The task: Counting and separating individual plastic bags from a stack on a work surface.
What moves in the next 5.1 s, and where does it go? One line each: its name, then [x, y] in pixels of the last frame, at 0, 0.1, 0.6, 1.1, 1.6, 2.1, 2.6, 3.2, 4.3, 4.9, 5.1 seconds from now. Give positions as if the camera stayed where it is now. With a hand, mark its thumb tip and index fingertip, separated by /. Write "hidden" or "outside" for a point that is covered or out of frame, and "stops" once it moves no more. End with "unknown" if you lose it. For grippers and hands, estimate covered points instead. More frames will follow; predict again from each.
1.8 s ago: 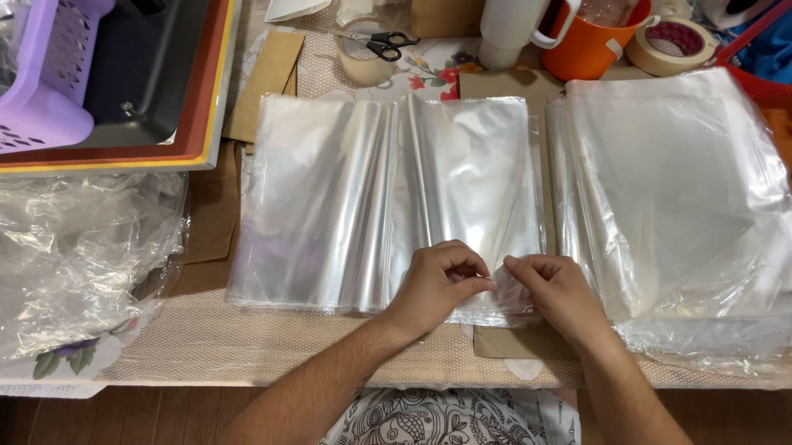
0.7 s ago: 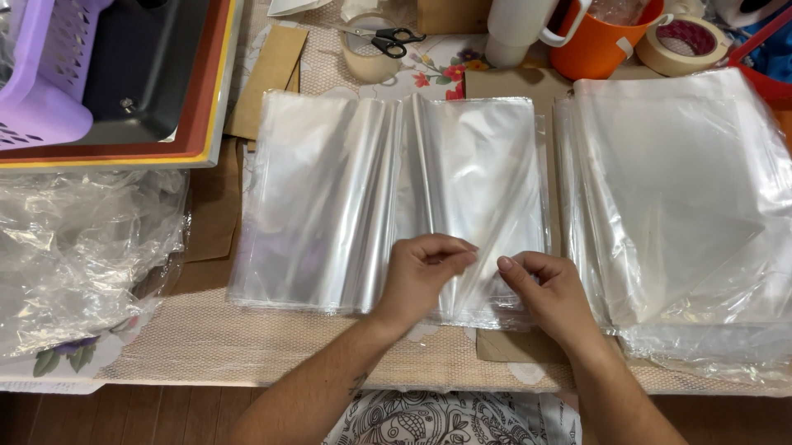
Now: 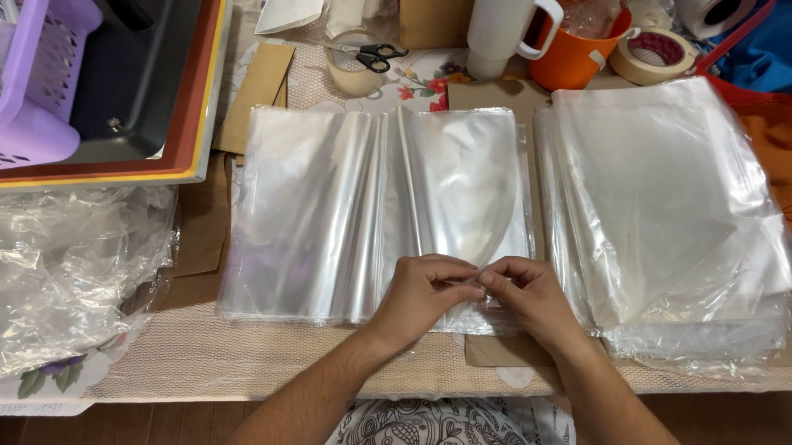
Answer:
clear plastic bag: [450, 204] [450, 205] [450, 205] [396, 194] [309, 215] [306, 215] [306, 215] [306, 215] [306, 215] [306, 215] hidden
clear plastic bag: hidden hidden hidden [474, 217] [465, 220] [460, 221] [459, 220] [468, 219] [465, 214] [450, 209] [348, 201]
left hand: [486, 293]/[483, 268] [483, 285]/[482, 270] [484, 290]/[480, 269] [348, 250]/[348, 245] [237, 301]/[224, 294] [374, 309]/[381, 300] [411, 321]/[433, 306] [440, 311]/[452, 296] [470, 307]/[466, 286] [426, 267]/[407, 243] [330, 275]/[313, 252]
right hand: [470, 273]/[468, 284] [470, 272]/[470, 278] [472, 273]/[474, 280] [483, 273]/[485, 284] [496, 274]/[494, 292] [493, 272]/[493, 296] [495, 277]/[492, 302] [535, 259]/[527, 279] [514, 254]/[501, 269] [517, 262]/[516, 281] [512, 264]/[518, 289]

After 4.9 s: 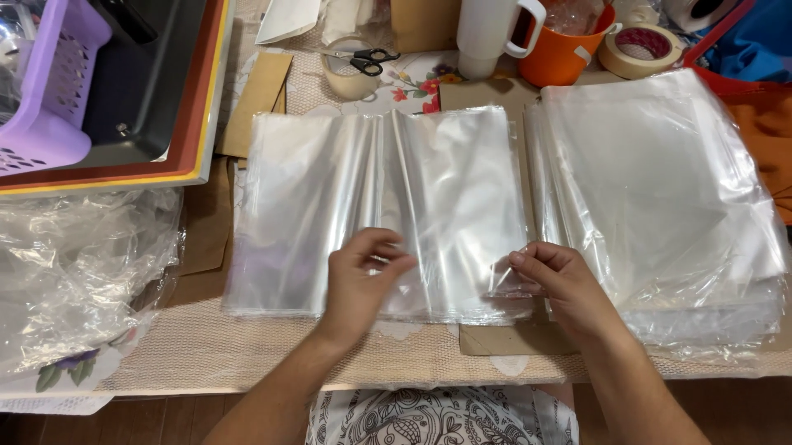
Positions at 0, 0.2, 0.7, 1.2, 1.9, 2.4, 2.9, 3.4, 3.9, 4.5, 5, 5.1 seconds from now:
clear plastic bag: [439, 204] [343, 199] [302, 216] [302, 216] hidden hidden hidden hidden hidden hidden hidden hidden
clear plastic bag: hidden [466, 212] [461, 213] [443, 205] [314, 213] [310, 214] [302, 214] [302, 214] hidden hidden hidden hidden
clear plastic bag: hidden hidden hidden hidden [463, 214] [461, 214] [457, 215] [435, 210] [310, 219] hidden hidden hidden
clear plastic bag: hidden hidden hidden hidden hidden hidden hidden hidden [462, 216] [338, 206] [307, 218] [306, 220]
left hand: [419, 261]/[401, 238] [328, 271]/[311, 249] [387, 311]/[372, 289] [442, 260]/[441, 240] [271, 264]/[269, 251] [255, 272]/[244, 247] [401, 264]/[372, 247] [432, 257]/[434, 237] [267, 250]/[226, 220] [329, 232]/[326, 218] [256, 238]/[240, 203] [252, 235]/[232, 203]
right hand: [507, 253]/[507, 273] [501, 255]/[508, 280] [498, 265]/[493, 267] [448, 280]/[456, 284] [490, 276]/[493, 287] [498, 272]/[491, 273] [479, 276]/[478, 277] [449, 282]/[447, 281] [494, 282]/[500, 235] [399, 331]/[385, 282] [496, 315]/[481, 282] [498, 311]/[483, 289]

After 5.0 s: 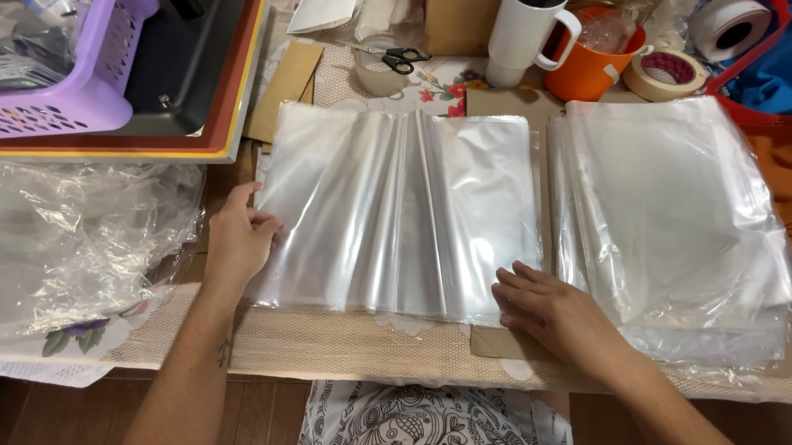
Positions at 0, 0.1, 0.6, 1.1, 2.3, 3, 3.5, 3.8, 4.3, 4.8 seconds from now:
clear plastic bag: [480, 216] [480, 216] [481, 209] [413, 198] [326, 207] [326, 207] [326, 207] [326, 207] [326, 207] hidden
clear plastic bag: hidden hidden hidden hidden [483, 216] [485, 218] [485, 216] [484, 203] [481, 204] [343, 186]
left hand: [276, 223]/[263, 187] [271, 220]/[255, 187] [489, 330]/[474, 263] [344, 234]/[342, 228] [405, 310]/[410, 295] [448, 317]/[450, 297] [472, 315]/[475, 296] [458, 290]/[459, 296] [464, 269]/[448, 289] [313, 255]/[310, 261]
right hand: [506, 321]/[493, 287] [509, 317]/[495, 294] [498, 274]/[496, 268] [475, 307]/[476, 265] [433, 326]/[429, 285] [455, 338]/[445, 255] [489, 334]/[476, 270] [554, 284]/[589, 250] [534, 238]/[516, 241] [533, 254]/[522, 238]

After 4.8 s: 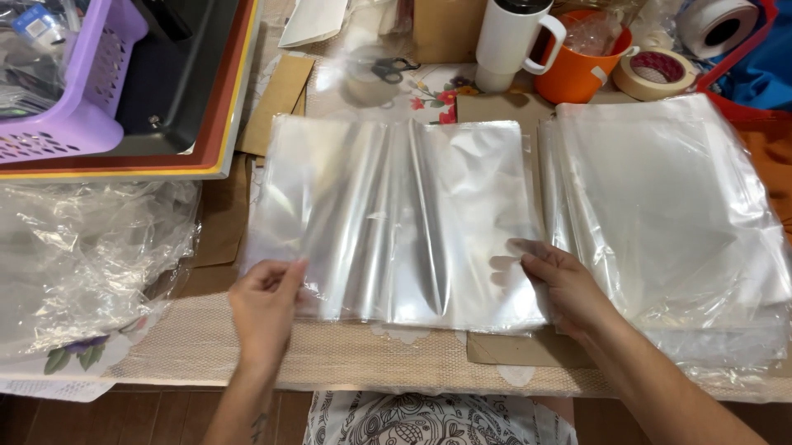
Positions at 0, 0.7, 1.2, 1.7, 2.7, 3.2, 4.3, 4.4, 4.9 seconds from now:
clear plastic bag: [334, 198] [319, 219] [319, 219] [319, 219] hidden hidden hidden hidden hidden
clear plastic bag: [478, 222] [452, 223] [447, 223] [453, 225] [331, 221] [316, 216] stops
left hand: [308, 266]/[305, 273] [482, 223]/[479, 220] [470, 236]/[463, 221] [479, 232]/[466, 234] [262, 228]/[255, 185] [375, 285]/[392, 269] [435, 314]/[439, 304] [443, 317]/[446, 302] [452, 303]/[431, 303]
right hand: [528, 258]/[517, 242] [457, 284]/[473, 236] [456, 275]/[482, 239] [492, 237]/[498, 227] [513, 230]/[510, 232] [513, 234]/[511, 235] [511, 235]/[508, 235] [510, 233]/[507, 233] [536, 198]/[506, 229]

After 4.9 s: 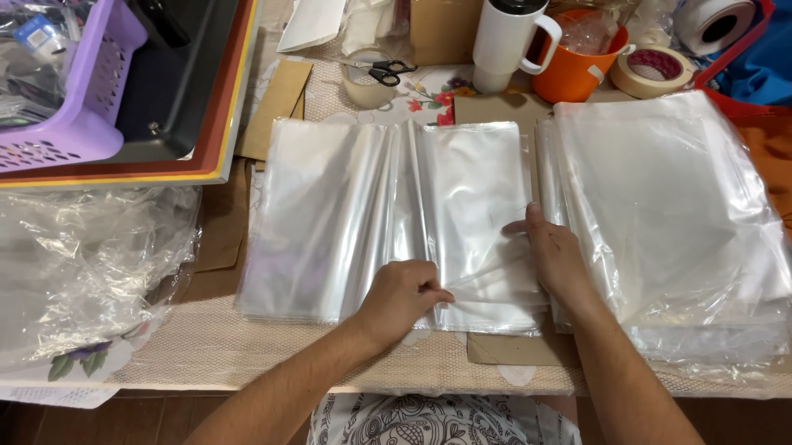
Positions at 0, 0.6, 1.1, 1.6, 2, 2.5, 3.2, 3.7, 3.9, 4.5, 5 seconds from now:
clear plastic bag: [475, 216] [417, 206] [322, 220] [316, 219] [316, 219] hidden hidden hidden hidden hidden hidden
clear plastic bag: hidden [481, 229] [478, 225] [477, 225] [469, 226] [412, 213] [319, 219] stops
left hand: [452, 302]/[431, 303] [380, 248]/[369, 264] [288, 297]/[286, 333] [422, 315]/[449, 299] [427, 313]/[427, 309] [365, 279]/[358, 284] [264, 319]/[204, 306] [378, 247]/[389, 228] [383, 255]/[389, 225] [385, 256]/[389, 216] [387, 254]/[388, 213]
right hand: [534, 195]/[505, 227] [501, 234]/[507, 243] [511, 232]/[514, 248] [504, 235]/[512, 246] [505, 232]/[511, 245] [520, 219]/[508, 245] [516, 222]/[506, 244] [522, 221]/[512, 232] [522, 222]/[519, 230] [385, 214]/[379, 187] [377, 189]/[387, 161]

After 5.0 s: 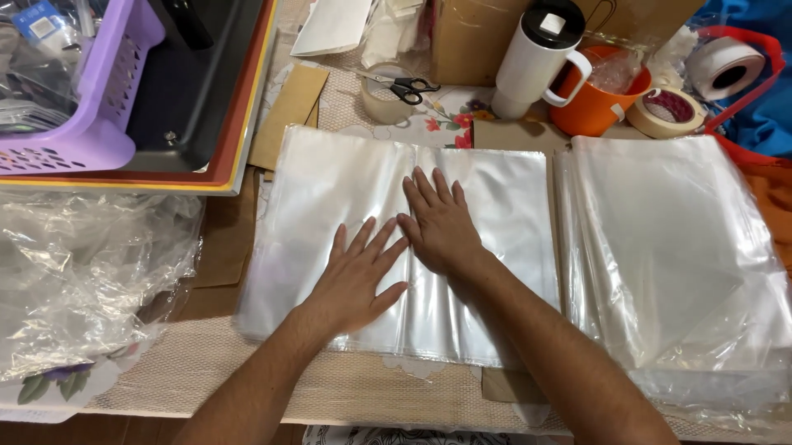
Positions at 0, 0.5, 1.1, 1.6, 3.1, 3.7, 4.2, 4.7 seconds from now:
bunch of clear plastic bags: [678, 251] [678, 251] [678, 251] [678, 251] [674, 249] [678, 246] [630, 199] [525, 245]
left hand: [408, 284]/[408, 239] [373, 290]/[349, 239] [380, 290]/[382, 246] [588, 243]/[569, 234] [638, 382]/[600, 310] [649, 376]/[614, 346] [669, 371]/[625, 363] [623, 355]/[608, 372]
right hand: [397, 213]/[406, 182] [400, 216]/[421, 179] [503, 251]/[524, 217] [598, 326]/[621, 297] [671, 225]/[665, 267] [764, 243]/[708, 264] [620, 304]/[634, 276] [480, 311]/[473, 260]

